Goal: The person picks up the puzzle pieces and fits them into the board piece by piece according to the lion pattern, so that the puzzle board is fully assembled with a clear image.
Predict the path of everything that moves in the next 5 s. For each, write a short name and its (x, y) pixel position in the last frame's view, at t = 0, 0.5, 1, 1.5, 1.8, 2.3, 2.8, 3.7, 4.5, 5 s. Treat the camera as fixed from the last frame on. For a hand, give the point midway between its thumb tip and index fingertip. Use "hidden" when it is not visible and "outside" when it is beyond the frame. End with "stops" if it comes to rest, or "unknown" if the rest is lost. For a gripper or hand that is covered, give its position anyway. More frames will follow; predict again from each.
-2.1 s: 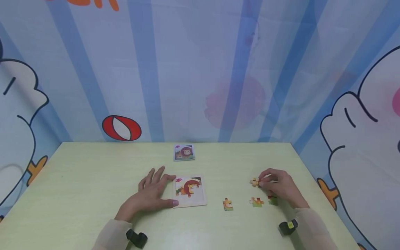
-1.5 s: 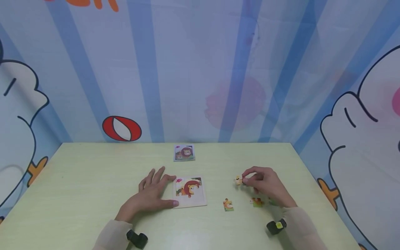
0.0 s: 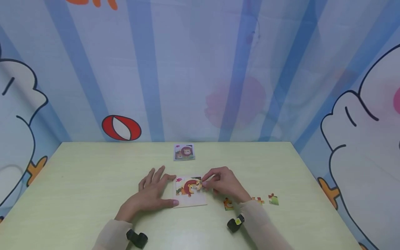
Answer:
orange lion cub puzzle piece: (229, 204) (229, 204) (229, 204) (229, 204) (229, 204) (229, 204) (229, 204) (228, 204) (229, 201) (227, 196)
right hand: (201, 179) (198, 181) (198, 181) (198, 181) (199, 182) (203, 178) (219, 188) (223, 194) (225, 192) (225, 185)

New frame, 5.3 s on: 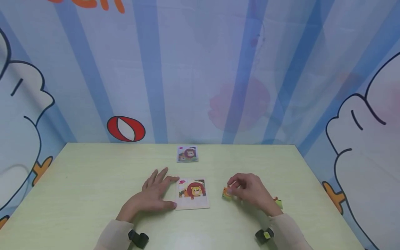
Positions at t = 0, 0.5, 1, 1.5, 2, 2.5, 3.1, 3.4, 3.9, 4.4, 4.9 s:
orange lion cub puzzle piece: (227, 194) (220, 189) (209, 185) (198, 186) (190, 191) (185, 196) (184, 201) stops
right hand: (226, 183) (218, 180) (208, 176) (197, 176) (191, 180) (186, 186) (184, 190) (184, 191) (185, 189) (201, 185) (219, 187)

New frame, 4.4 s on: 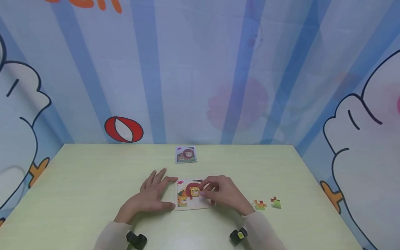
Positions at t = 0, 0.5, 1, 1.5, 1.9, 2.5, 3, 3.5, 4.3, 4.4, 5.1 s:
orange, red and green puzzle piece: (260, 205) (260, 205) (260, 205) (260, 205) (259, 204) (258, 202) (247, 193) (235, 189) (216, 193) (214, 193) (199, 198)
right hand: (200, 186) (218, 187) (236, 189) (250, 193) (254, 197) (254, 194) (244, 186) (233, 183) (217, 186) (214, 186) (200, 189)

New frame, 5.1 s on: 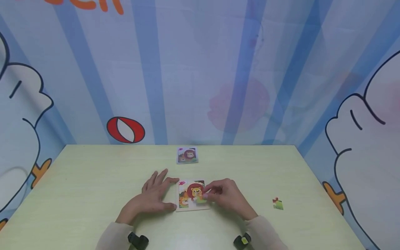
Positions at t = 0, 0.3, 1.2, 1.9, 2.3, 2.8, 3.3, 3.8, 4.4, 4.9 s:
orange, red and green puzzle piece: (201, 199) (195, 201) (193, 203) stops
right hand: (201, 189) (197, 192) (194, 193) (195, 192) (204, 188) (222, 185) (242, 184) (259, 187) (269, 195) (270, 195)

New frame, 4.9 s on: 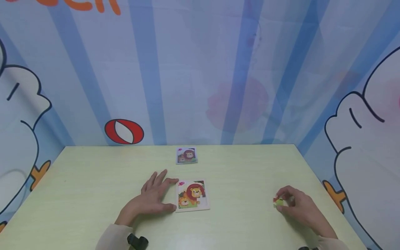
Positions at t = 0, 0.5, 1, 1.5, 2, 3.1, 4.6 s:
green corner puzzle piece with red tab: (279, 203) (269, 198) (253, 192) (233, 191) (218, 195) (202, 201) (201, 202)
right hand: (270, 195) (263, 189) (248, 183) (230, 182) (215, 186) (200, 191) (201, 192)

